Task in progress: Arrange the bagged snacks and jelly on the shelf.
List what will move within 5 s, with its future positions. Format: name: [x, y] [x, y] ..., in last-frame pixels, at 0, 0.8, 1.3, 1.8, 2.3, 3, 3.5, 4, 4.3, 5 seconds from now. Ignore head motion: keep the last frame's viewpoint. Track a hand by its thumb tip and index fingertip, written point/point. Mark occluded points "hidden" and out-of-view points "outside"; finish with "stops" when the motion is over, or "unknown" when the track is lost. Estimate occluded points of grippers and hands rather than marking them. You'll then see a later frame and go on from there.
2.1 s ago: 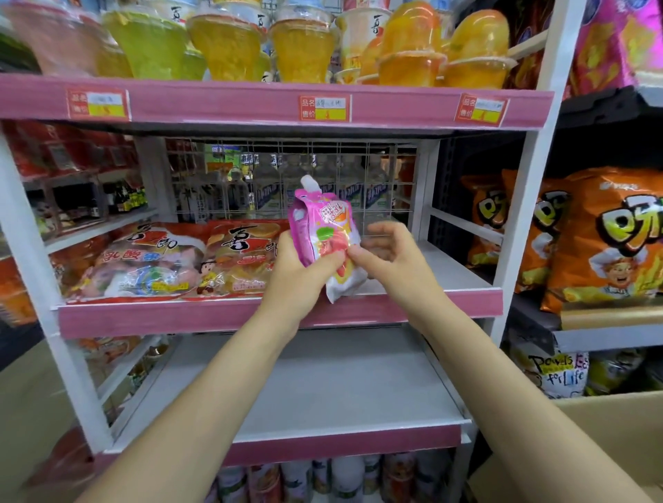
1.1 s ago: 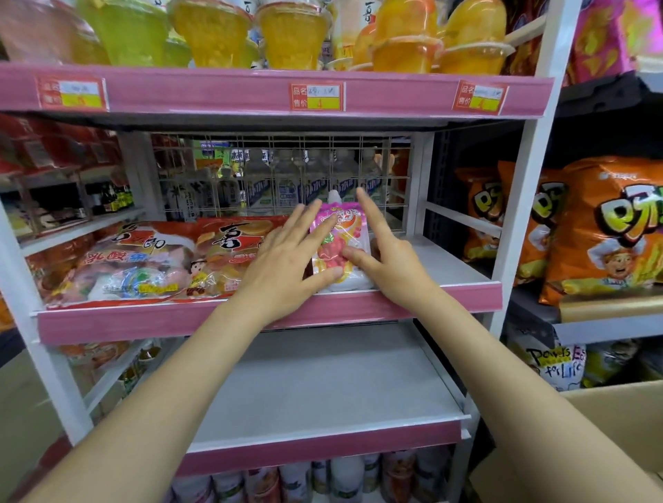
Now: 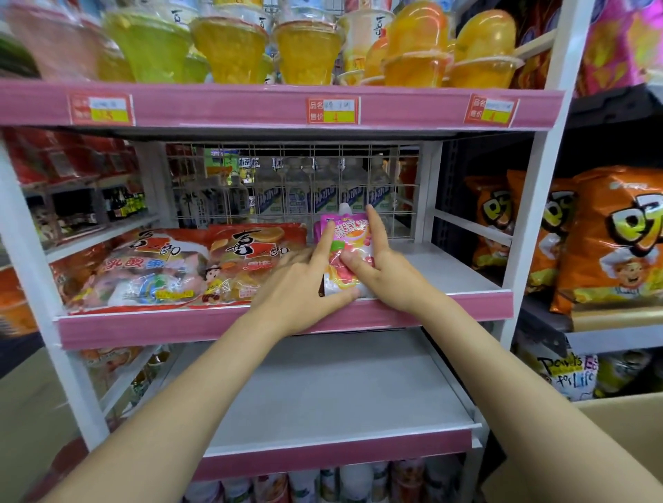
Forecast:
left hand: [359, 286]/[331, 218] [358, 285]/[318, 218] [361, 286]/[323, 212] [359, 286]/[322, 211] [347, 282]/[308, 208] [304, 275]/[290, 242] [355, 268]/[307, 213] [358, 269]/[313, 215] [364, 267]/[319, 212] [359, 265]/[336, 231]
right hand: [344, 251]/[369, 204] [335, 251]/[346, 232] [324, 239]/[330, 235] [323, 247]/[326, 241] [330, 241]/[360, 221] [306, 256]/[335, 210] [330, 247]/[340, 242] [334, 239]/[339, 230] [336, 239]/[340, 229] [334, 237]/[343, 222]

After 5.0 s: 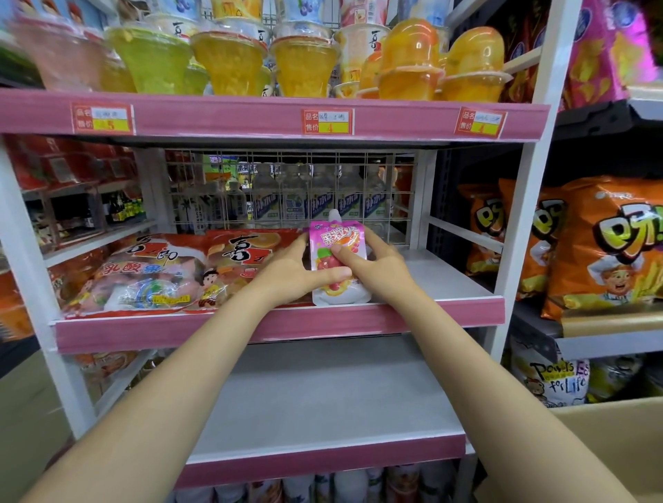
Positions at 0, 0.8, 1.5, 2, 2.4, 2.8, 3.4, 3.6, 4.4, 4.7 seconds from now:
stack of pink spouted jelly pouches: [339, 260] [340, 261] [339, 261] [340, 262] [339, 262] [339, 262] [338, 262] [334, 262] [321, 260] [329, 248]
left hand: [353, 271]/[332, 237] [349, 273]/[312, 223] [336, 278]/[315, 219] [346, 284]/[319, 218] [344, 283]/[317, 218] [345, 285]/[306, 217] [349, 279]/[313, 223] [309, 273]/[288, 231] [285, 275]/[273, 254] [282, 270]/[270, 264]
right hand: [329, 244]/[338, 229] [337, 246]/[349, 229] [341, 263]/[358, 223] [324, 243]/[349, 236] [320, 239]/[332, 236] [320, 242]/[328, 237] [317, 241]/[331, 242] [319, 240]/[340, 197] [308, 261]/[319, 222] [314, 270]/[344, 227]

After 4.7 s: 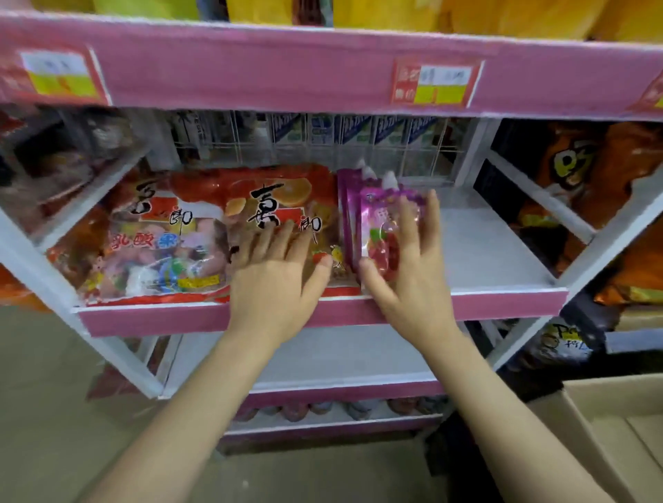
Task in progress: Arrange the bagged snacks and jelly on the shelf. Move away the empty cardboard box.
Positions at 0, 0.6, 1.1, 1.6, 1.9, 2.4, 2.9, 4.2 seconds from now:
stack of pink spouted jelly pouches: [381, 226] [387, 235] [388, 239] [385, 235] [384, 236] [377, 238] [379, 240] [383, 234]
left hand: [326, 255]/[305, 231] [384, 243]/[345, 213] [377, 234]/[346, 229] [368, 259]/[346, 237] [346, 296]/[340, 255] [338, 293]/[326, 275] [366, 267]/[339, 252] outside/[660, 446]
right hand: [362, 255]/[402, 198] [393, 239]/[396, 226] [392, 255]/[396, 234] [401, 261]/[402, 247] [404, 266]/[403, 256] [394, 267]/[401, 264] [394, 253]/[390, 248] outside

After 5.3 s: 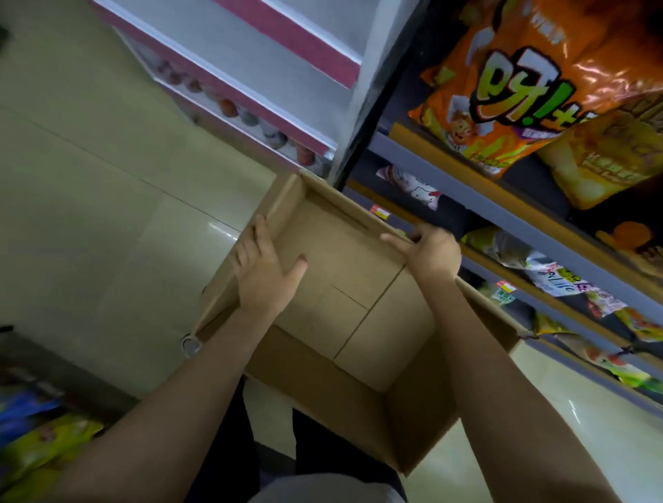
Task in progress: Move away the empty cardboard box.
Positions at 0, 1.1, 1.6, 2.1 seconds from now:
empty brown cardboard box: [352, 322] outside outside outside
left hand: [305, 254]/[256, 215] outside unknown
right hand: [383, 232]/[412, 250] outside outside outside

